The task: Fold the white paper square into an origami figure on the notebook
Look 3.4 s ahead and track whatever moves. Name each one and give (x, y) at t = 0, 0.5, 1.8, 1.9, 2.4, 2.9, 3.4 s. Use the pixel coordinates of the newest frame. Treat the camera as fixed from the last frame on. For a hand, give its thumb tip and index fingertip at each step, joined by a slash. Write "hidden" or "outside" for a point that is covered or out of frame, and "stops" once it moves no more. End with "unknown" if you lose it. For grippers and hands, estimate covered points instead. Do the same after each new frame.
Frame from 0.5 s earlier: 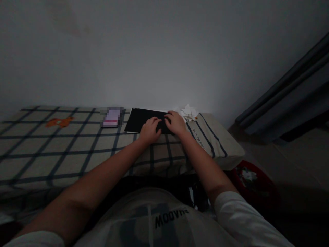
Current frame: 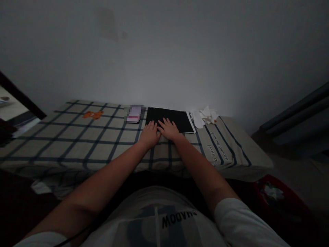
left hand: (159, 132)/(156, 124) (156, 131)/(155, 121) (141, 124)/(133, 117) stops
right hand: (157, 128)/(158, 121) (160, 126)/(160, 121) (160, 125)/(157, 127) stops

